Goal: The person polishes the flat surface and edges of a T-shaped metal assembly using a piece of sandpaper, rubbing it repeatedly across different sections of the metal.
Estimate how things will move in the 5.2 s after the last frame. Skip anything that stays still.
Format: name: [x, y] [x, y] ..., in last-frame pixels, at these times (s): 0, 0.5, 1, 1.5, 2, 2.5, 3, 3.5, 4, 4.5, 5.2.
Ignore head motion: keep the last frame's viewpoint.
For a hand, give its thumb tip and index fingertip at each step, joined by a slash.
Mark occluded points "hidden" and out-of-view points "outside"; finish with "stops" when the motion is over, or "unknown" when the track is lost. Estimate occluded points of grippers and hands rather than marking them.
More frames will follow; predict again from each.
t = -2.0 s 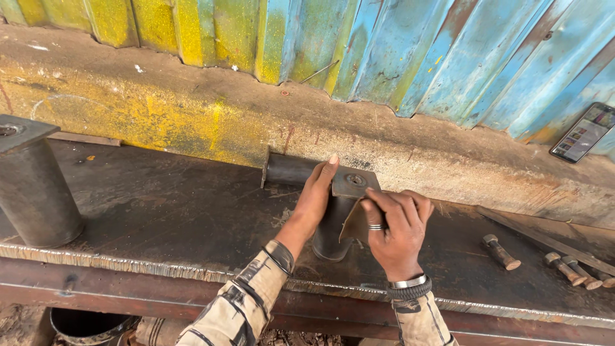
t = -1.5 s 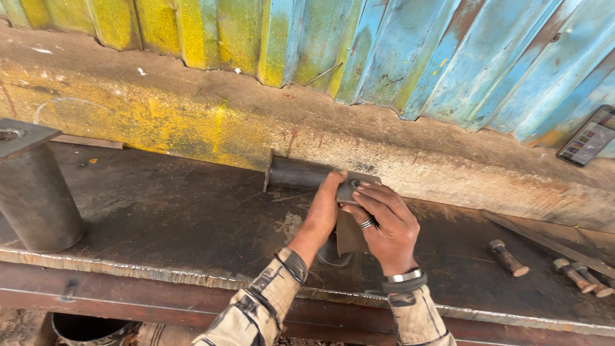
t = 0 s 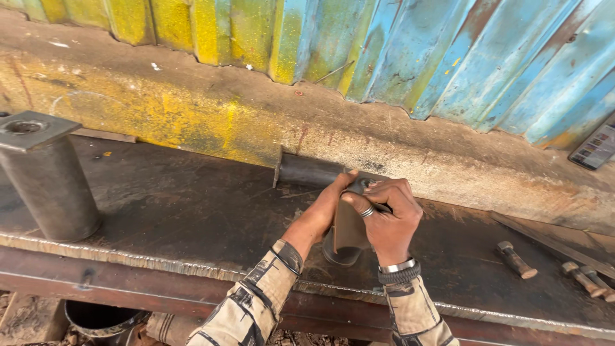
sandpaper sheet, red with brown backing: [352, 224] [370, 236] [367, 228] [379, 237] [340, 234] [331, 255] [362, 264] [400, 210] [340, 184] [350, 190] [338, 173]
steel tube with square end plate: [346, 216] [346, 219] [345, 224] [345, 220] [346, 218] [358, 212] [358, 212] [358, 212] [343, 224] stops
left hand: [354, 171]/[366, 199] [345, 169]/[357, 175] [345, 169]/[369, 187] [334, 176]/[354, 189] [319, 214]/[327, 203] [315, 232]/[313, 238] [336, 245]/[325, 218] [321, 204]/[320, 188] [366, 219]/[351, 181] [360, 219]/[345, 177] [367, 224]/[340, 179]
right hand: [349, 198]/[367, 197] [358, 201]/[365, 197] [350, 190]/[361, 191] [352, 210]/[361, 204] [342, 209]/[360, 195] [408, 227]/[403, 214] [374, 264]/[383, 253] [408, 224]/[403, 195] [313, 218]/[341, 184] [322, 247]/[348, 195] [308, 216]/[338, 167]

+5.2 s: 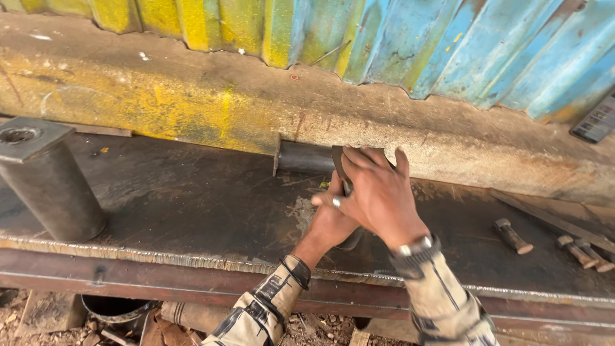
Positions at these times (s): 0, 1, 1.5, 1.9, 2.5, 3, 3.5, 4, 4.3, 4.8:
sandpaper sheet, red with brown backing: [344, 161] [359, 165] [363, 164] [345, 160] [347, 165] [424, 179] [408, 189] [406, 193] [443, 192] [439, 199]
steel tube with square end plate: [350, 206] [356, 211] [361, 204] [354, 205] [352, 201] [366, 198] [368, 203] [367, 208] [361, 204] [360, 204]
left hand: [373, 209]/[344, 165] [173, 159]/[188, 156] [374, 226]/[345, 182] [370, 224]/[346, 173] [368, 223]/[362, 176] [383, 216]/[343, 167] [384, 223]/[350, 171] [384, 227]/[356, 175] [377, 223]/[347, 176] [376, 223]/[345, 175]
right hand: [316, 205]/[344, 155] [326, 198]/[350, 165] [367, 171]/[367, 165] [328, 205]/[348, 168] [333, 216]/[354, 170] [418, 183]/[418, 178] [406, 190]/[400, 188] [404, 196]/[404, 199] [437, 193]/[442, 177] [437, 199]/[466, 158]

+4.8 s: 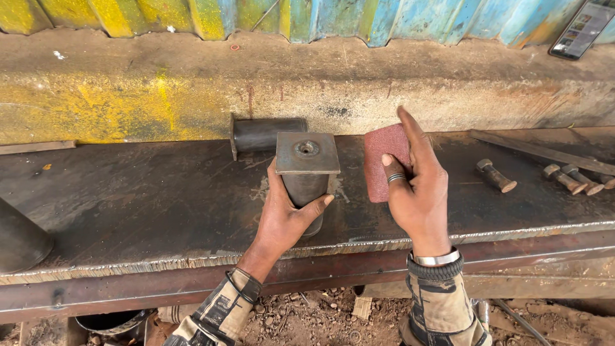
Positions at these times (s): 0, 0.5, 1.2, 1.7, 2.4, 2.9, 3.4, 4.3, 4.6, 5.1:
sandpaper sheet, red with brown backing: [385, 160] [361, 128] [347, 132] [333, 125] [347, 127] [345, 129] [342, 139] [335, 138] [324, 145] [325, 149]
right hand: [385, 160]/[406, 105] [373, 149]/[363, 136] [357, 175]/[328, 137] [358, 162]/[331, 127] [358, 164]/[326, 139] [366, 170]/[328, 145] [359, 176]/[325, 152] [349, 175]/[321, 157] [331, 172]/[309, 164] [322, 196]/[311, 164]

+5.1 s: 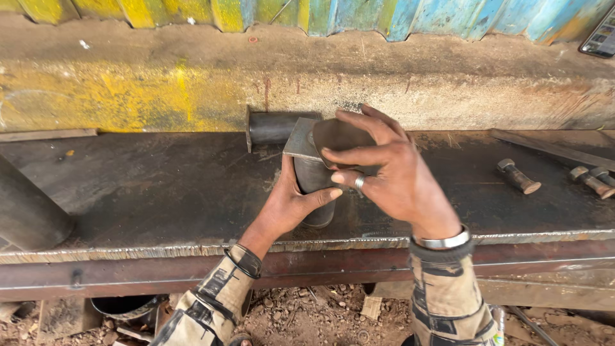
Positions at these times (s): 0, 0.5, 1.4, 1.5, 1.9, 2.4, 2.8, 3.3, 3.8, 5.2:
sandpaper sheet, red with brown backing: [342, 138] [347, 139] [344, 140] [335, 135] [335, 135] [336, 137] [335, 137] [334, 138] [364, 140] [362, 130]
left hand: [336, 192]/[312, 139] [338, 192]/[313, 140] [336, 193]/[312, 141] [335, 191]/[312, 141] [337, 193]/[314, 143] [335, 193]/[309, 141] [336, 194]/[309, 141] [332, 194]/[306, 140] [331, 193]/[305, 143] [334, 183]/[295, 137]
right hand: [338, 186]/[328, 153] [337, 203]/[328, 165] [348, 184]/[326, 167] [334, 182]/[320, 155] [337, 184]/[323, 155] [327, 183]/[316, 151] [334, 186]/[320, 157] [352, 183]/[321, 149] [367, 168]/[355, 156] [369, 158]/[346, 142]

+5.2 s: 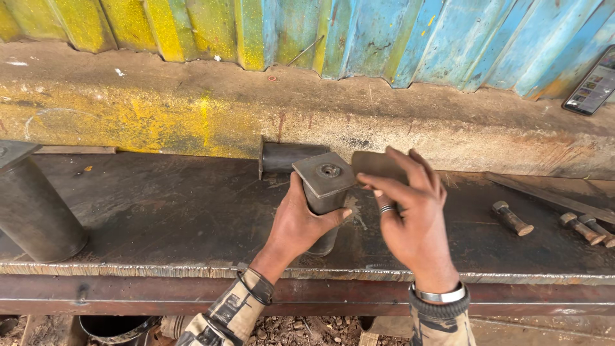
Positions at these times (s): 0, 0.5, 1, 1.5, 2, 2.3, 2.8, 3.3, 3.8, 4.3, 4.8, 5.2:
sandpaper sheet, red with brown backing: [379, 167] [362, 162] [347, 171] [343, 167] [362, 163] [366, 160] [339, 161] [319, 164] [315, 165] [309, 164] [308, 166] [306, 157]
steel tube with square end plate: [325, 198] [317, 198] [315, 199] [318, 198] [323, 196] [325, 194] [323, 196] [324, 199] [320, 200] [316, 200] stops
left hand: [349, 213]/[314, 169] [344, 213]/[313, 172] [343, 215]/[315, 172] [343, 214]/[314, 173] [347, 213]/[316, 167] [348, 213]/[315, 167] [346, 214]/[316, 171] [347, 214]/[316, 165] [345, 214]/[317, 168] [343, 215]/[312, 161] [340, 213]/[307, 154] [336, 209]/[308, 155]
right hand: [383, 192]/[364, 176] [373, 200]/[344, 181] [369, 215]/[334, 188] [372, 208]/[337, 181] [385, 206]/[355, 177] [381, 204]/[355, 173] [375, 213]/[340, 181] [359, 220]/[326, 192] [353, 217]/[323, 185] [344, 218]/[316, 185] [340, 217]/[316, 189] [332, 209]/[312, 177]

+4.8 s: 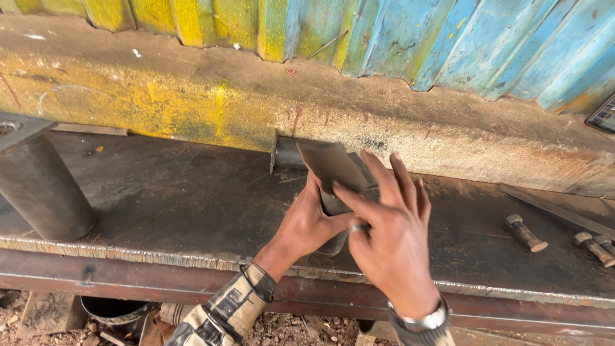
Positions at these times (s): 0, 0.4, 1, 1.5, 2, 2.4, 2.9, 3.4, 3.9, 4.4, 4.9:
sandpaper sheet, red with brown backing: [332, 166] [330, 157] [415, 207] [395, 230] [360, 237] [415, 179] [391, 171] [370, 166] [378, 164] [386, 162] [378, 163]
left hand: [360, 218]/[330, 153] [355, 213]/[330, 154] [359, 220]/[337, 170] [376, 259]/[360, 238] [359, 246]/[343, 202] [338, 226]/[309, 193] [359, 214]/[322, 165] stops
right hand: [360, 222]/[338, 191] [352, 212]/[334, 178] [426, 192]/[437, 161] [418, 205]/[421, 162] [381, 234]/[376, 199] [421, 195]/[413, 175] [386, 224]/[359, 186] [376, 222]/[345, 185] [377, 221]/[357, 183] [376, 207]/[359, 180] [372, 209]/[358, 183]

